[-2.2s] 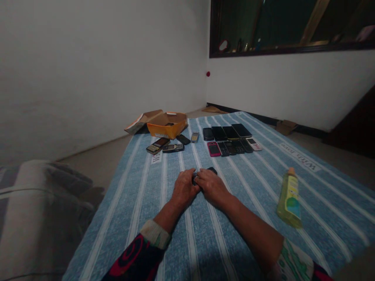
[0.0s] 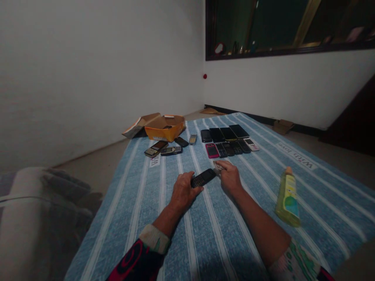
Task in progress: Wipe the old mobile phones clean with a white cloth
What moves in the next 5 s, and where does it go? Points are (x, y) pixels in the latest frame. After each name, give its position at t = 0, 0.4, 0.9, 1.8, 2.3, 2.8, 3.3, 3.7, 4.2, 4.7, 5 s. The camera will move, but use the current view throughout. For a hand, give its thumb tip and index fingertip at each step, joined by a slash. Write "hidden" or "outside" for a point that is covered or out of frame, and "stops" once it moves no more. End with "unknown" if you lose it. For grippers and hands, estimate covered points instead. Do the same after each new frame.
black keypad mobile phone: (203, 178) (202, 179) (202, 180) (202, 181) (204, 175) (204, 175) (204, 175) (204, 175) (199, 182) (200, 182) (196, 184)
small white cloth: (217, 169) (211, 173) (213, 176) (211, 184) (207, 185) (202, 183) (207, 180) (211, 178) hidden hidden hidden
left hand: (199, 187)/(195, 173) (199, 187)/(196, 176) (200, 188)/(197, 178) (201, 191)/(197, 181) (210, 187)/(208, 181) (204, 187)/(201, 186) (203, 183)/(199, 187) (204, 185)/(202, 184) (200, 188)/(195, 181) (200, 188)/(196, 185) (199, 187)/(195, 185)
right hand: (222, 171)/(212, 163) (216, 174)/(207, 169) (215, 174)/(210, 173) (216, 184)/(209, 186) (209, 184)/(205, 188) (204, 180)/(199, 181) (202, 182)/(203, 177) (209, 177)/(208, 173) (207, 180)/(202, 182) (205, 178)/(202, 183) (199, 179)/(196, 184)

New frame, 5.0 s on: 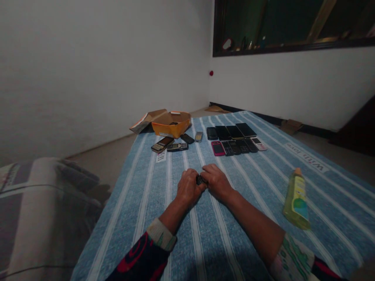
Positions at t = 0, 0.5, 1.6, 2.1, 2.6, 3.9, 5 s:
black keypad mobile phone: (202, 180) (204, 178) (209, 175) (209, 168) (208, 168) (209, 166) (213, 164)
left hand: (204, 183)/(200, 181) (204, 184)/(200, 180) (204, 183)/(201, 179) (205, 177)/(202, 173) (207, 179)/(205, 172) (203, 178)/(205, 169) (201, 173)/(204, 171)
right hand: (204, 176)/(202, 180) (210, 177)/(207, 182) (220, 170)/(215, 174) (222, 168)/(215, 171) (218, 170)/(210, 175) (228, 168)/(216, 163) (205, 174)/(195, 176)

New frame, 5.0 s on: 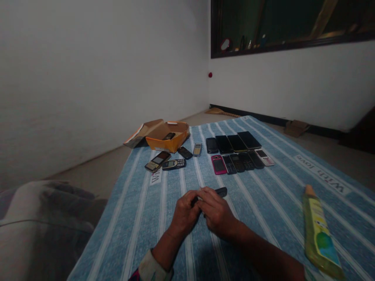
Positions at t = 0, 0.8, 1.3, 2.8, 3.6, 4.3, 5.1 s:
black keypad mobile phone: (216, 193) (214, 192) (208, 196) (220, 184) (216, 186) (208, 197) (210, 197)
small white cloth: hidden hidden (209, 201) (228, 182) (229, 182) (215, 194) (215, 198)
left hand: (202, 201)/(205, 197) (203, 201)/(205, 201) (204, 201)/(205, 201) (219, 184)/(220, 189) (215, 188)/(218, 185) (209, 196)/(214, 193) (211, 199)/(216, 195)
right hand: (206, 206)/(194, 208) (208, 205)/(199, 212) (215, 201)/(206, 207) (231, 185)/(223, 182) (229, 184)/(225, 181) (222, 198)/(208, 201) (223, 200)/(209, 204)

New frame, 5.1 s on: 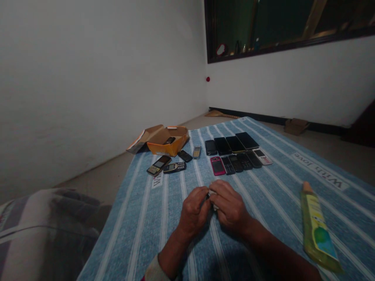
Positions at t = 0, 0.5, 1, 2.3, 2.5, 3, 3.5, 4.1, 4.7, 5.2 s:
small white cloth: (213, 197) (221, 191) (218, 192) (217, 201) (210, 207) (222, 196) (225, 191) (219, 199) (219, 199) (224, 191)
left hand: (209, 199)/(214, 195) (208, 197)/(212, 197) (202, 199)/(204, 200) (206, 204)/(208, 207) stops
right hand: (220, 199)/(207, 204) (225, 195)/(215, 195) (222, 197)/(211, 193) (219, 195)/(213, 202) (212, 201)/(206, 209) (224, 192)/(217, 197) (228, 189)/(221, 193) (221, 193)/(215, 199) (222, 194)/(215, 199) (228, 190)/(219, 191)

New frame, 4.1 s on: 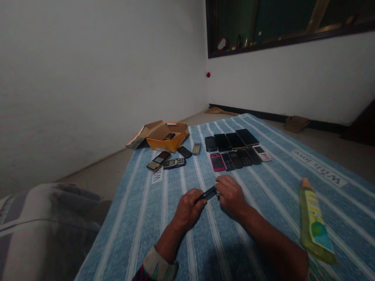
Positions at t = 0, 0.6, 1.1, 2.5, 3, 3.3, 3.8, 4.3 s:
small white cloth: (219, 194) (218, 194) (224, 187) (221, 188) (227, 180) (229, 178) (220, 186) (219, 187)
left hand: (206, 199)/(207, 202) (206, 200)/(207, 202) (206, 199)/(207, 202) (209, 197)/(210, 201) (208, 196)/(209, 200) (208, 196)/(210, 196) (211, 196)/(215, 192) (211, 195)/(216, 189)
right hand: (220, 189)/(214, 195) (221, 189)/(214, 194) (227, 186)/(218, 187) (224, 187)/(216, 189) (228, 181)/(221, 178) (228, 178)/(225, 174) (223, 190)/(214, 186) (224, 192)/(214, 189)

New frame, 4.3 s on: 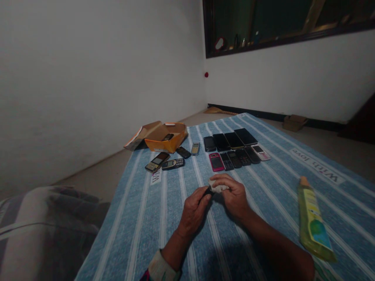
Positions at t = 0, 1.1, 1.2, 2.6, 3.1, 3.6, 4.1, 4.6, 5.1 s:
black keypad mobile phone: (209, 191) (209, 189) (208, 189) (202, 191) (202, 192) (202, 193) (201, 193) stops
small white cloth: (218, 187) (221, 185) (219, 187) (215, 195) (214, 195) (214, 193) stops
left hand: (210, 195)/(214, 189) (208, 194)/(212, 186) (208, 194)/(211, 187) (203, 196)/(207, 191) (202, 197)/(206, 193) (203, 198)/(207, 195) (202, 197)/(206, 194) (202, 197)/(205, 191) (200, 194)/(201, 189)
right hand: (223, 192)/(213, 189) (223, 187)/(215, 183) (223, 189)/(214, 186) (218, 195)/(210, 195) (218, 195)/(209, 194) (217, 193)/(209, 190) (217, 192)/(208, 189) (216, 190)/(207, 188) (215, 193)/(204, 187)

